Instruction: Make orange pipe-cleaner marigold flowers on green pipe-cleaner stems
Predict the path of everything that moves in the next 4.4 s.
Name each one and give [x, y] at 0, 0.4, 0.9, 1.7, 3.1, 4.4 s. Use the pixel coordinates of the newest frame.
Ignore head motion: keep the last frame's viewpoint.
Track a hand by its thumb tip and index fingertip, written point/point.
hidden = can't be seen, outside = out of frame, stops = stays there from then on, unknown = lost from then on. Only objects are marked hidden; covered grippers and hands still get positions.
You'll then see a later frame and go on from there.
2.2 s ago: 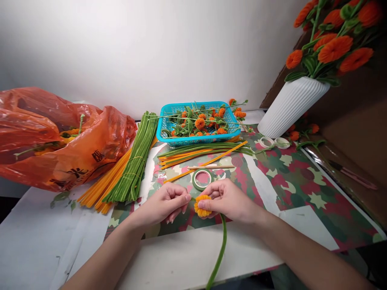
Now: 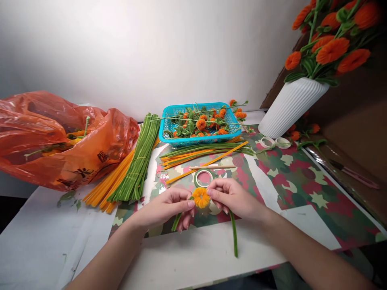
orange pipe-cleaner flower head: [201, 197] [202, 203] [200, 198] [195, 203] [203, 197] [202, 190]
green pipe-cleaner stem: [220, 200] [213, 196] [211, 195] [205, 198] [213, 195] [213, 191]
left hand: [196, 200]/[189, 217] [190, 200]/[179, 223] [207, 213]/[204, 188] [201, 202]/[200, 204] [198, 195]/[191, 206] [192, 193]/[200, 198]
right hand: [204, 190]/[212, 200] [213, 189]/[225, 198] [207, 183]/[215, 197] [202, 194]/[215, 205] [211, 189]/[217, 202] [217, 191]/[214, 194]

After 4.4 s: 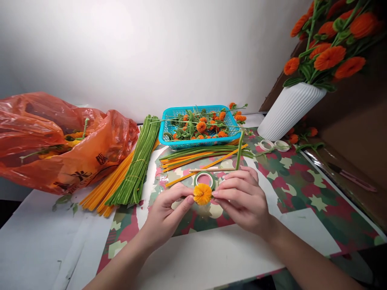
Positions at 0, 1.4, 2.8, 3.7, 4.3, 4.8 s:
orange pipe-cleaner flower head: [203, 193] [192, 195] [196, 201] [192, 204] [189, 207] [194, 208]
green pipe-cleaner stem: [213, 194] [202, 200] [209, 214] [199, 205] [203, 205] [204, 213]
left hand: [193, 196]/[200, 202] [199, 192]/[201, 198] [196, 190]/[200, 206] [197, 186]/[191, 204] [195, 187]/[187, 206] [200, 188]/[191, 211]
right hand: [218, 194]/[215, 198] [203, 202]/[204, 204] [203, 207]/[203, 213] [205, 204]/[200, 204] [217, 202]/[216, 208] [195, 218]/[205, 211]

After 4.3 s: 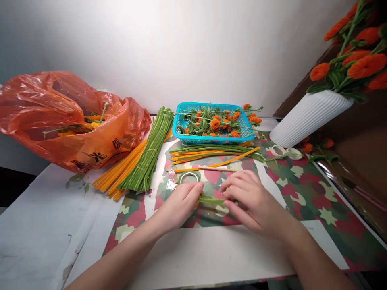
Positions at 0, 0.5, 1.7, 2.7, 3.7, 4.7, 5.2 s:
orange pipe-cleaner flower head: [197, 201] [202, 203] [208, 188] [213, 203] [207, 202] [212, 193] [210, 194]
green pipe-cleaner stem: [212, 201] [212, 208] [218, 197] [232, 222] [223, 222] [226, 205] [225, 205]
left hand: [205, 182]/[195, 199] [210, 184]/[198, 205] [212, 192]/[213, 184] [210, 207]/[211, 186] [208, 206]/[220, 197] [210, 198]/[211, 199] [210, 197]/[215, 196]
right hand: [227, 200]/[225, 205] [203, 212]/[212, 207] [216, 194]/[213, 203] [217, 201]/[215, 214] [210, 200]/[213, 213] [218, 201]/[229, 212] [216, 199]/[220, 214]

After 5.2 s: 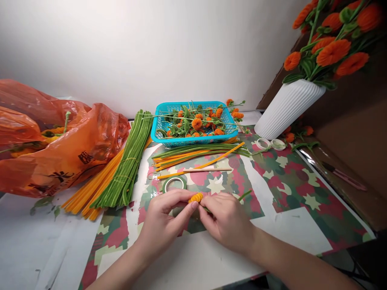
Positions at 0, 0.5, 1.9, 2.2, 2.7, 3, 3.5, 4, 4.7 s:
orange pipe-cleaner flower head: [196, 199] [195, 210] [195, 203] [201, 201] [197, 211] [197, 210] [196, 208] [198, 205] [191, 200]
green pipe-cleaner stem: [212, 209] [238, 191] [234, 187] [212, 222] [211, 230] [211, 230] [210, 228] [211, 226] [218, 186]
left hand: [196, 203]/[201, 201] [198, 216]/[201, 201] [195, 203]/[195, 197] [195, 210]/[196, 191] [199, 217]/[205, 203] [196, 215]/[205, 202] [198, 214]/[202, 197] [198, 214]/[203, 193] [192, 196]/[192, 190]
right hand: [202, 204]/[207, 218] [207, 210]/[203, 218] [205, 201]/[201, 209] [202, 200]/[207, 211] [197, 211]/[201, 222] [197, 209]/[203, 221] [198, 206]/[206, 218] [202, 205]/[207, 217] [216, 186]/[217, 170]

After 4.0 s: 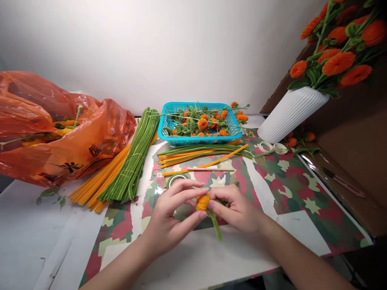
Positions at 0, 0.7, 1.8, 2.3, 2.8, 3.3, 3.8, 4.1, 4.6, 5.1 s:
orange pipe-cleaner flower head: [203, 201] [196, 196] [197, 204] [196, 202] [200, 191] [200, 191] [199, 193] [198, 186] [200, 190] [199, 189]
green pipe-cleaner stem: [215, 222] [223, 184] [198, 183] [186, 185] [175, 189] [174, 190] [173, 221] [174, 190] [170, 219] [173, 182]
left hand: [203, 211]/[208, 190] [197, 193]/[197, 188] [203, 196]/[208, 202] [200, 194]/[201, 211] [194, 192]/[196, 192] [198, 194]/[198, 192] [192, 205]/[204, 200] [198, 192]/[201, 190] [193, 202]/[204, 199] [195, 191]/[197, 180]
right hand: [207, 202]/[211, 214] [220, 184]/[221, 170] [204, 202]/[202, 210] [207, 202]/[196, 208] [214, 196]/[206, 207] [213, 198]/[207, 209] [204, 201]/[216, 202] [206, 197]/[203, 192] [205, 194]/[205, 203] [206, 192]/[206, 201]

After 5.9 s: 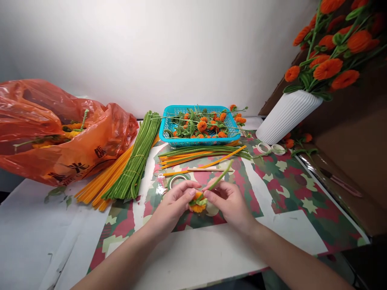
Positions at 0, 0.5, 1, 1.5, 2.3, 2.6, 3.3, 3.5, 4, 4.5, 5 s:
orange pipe-cleaner flower head: [197, 203] [198, 197] [200, 196] [202, 190] [199, 186] [198, 191] [196, 184] [200, 188] [202, 181] [197, 185] [198, 184]
green pipe-cleaner stem: [212, 186] [216, 199] [213, 192] [187, 196] [186, 188] [186, 184] [183, 198] [207, 207] [204, 198] [198, 204] [204, 203]
left hand: [199, 192]/[201, 191] [198, 194]/[200, 199] [197, 193]/[204, 191] [197, 197]/[204, 190] [193, 191]/[197, 182] [194, 185]/[192, 183] [191, 194]/[192, 196] [192, 209]/[202, 214] [186, 186]/[196, 190] [193, 192]/[193, 198] [195, 192]/[198, 198]
right hand: [203, 191]/[201, 193] [201, 203]/[200, 206] [205, 202]/[201, 202] [208, 200]/[197, 198] [204, 194]/[213, 196] [206, 197]/[198, 197] [201, 191]/[200, 197] [198, 194]/[196, 199] [212, 188]/[210, 194] [208, 191]/[204, 197] [203, 187]/[203, 193]

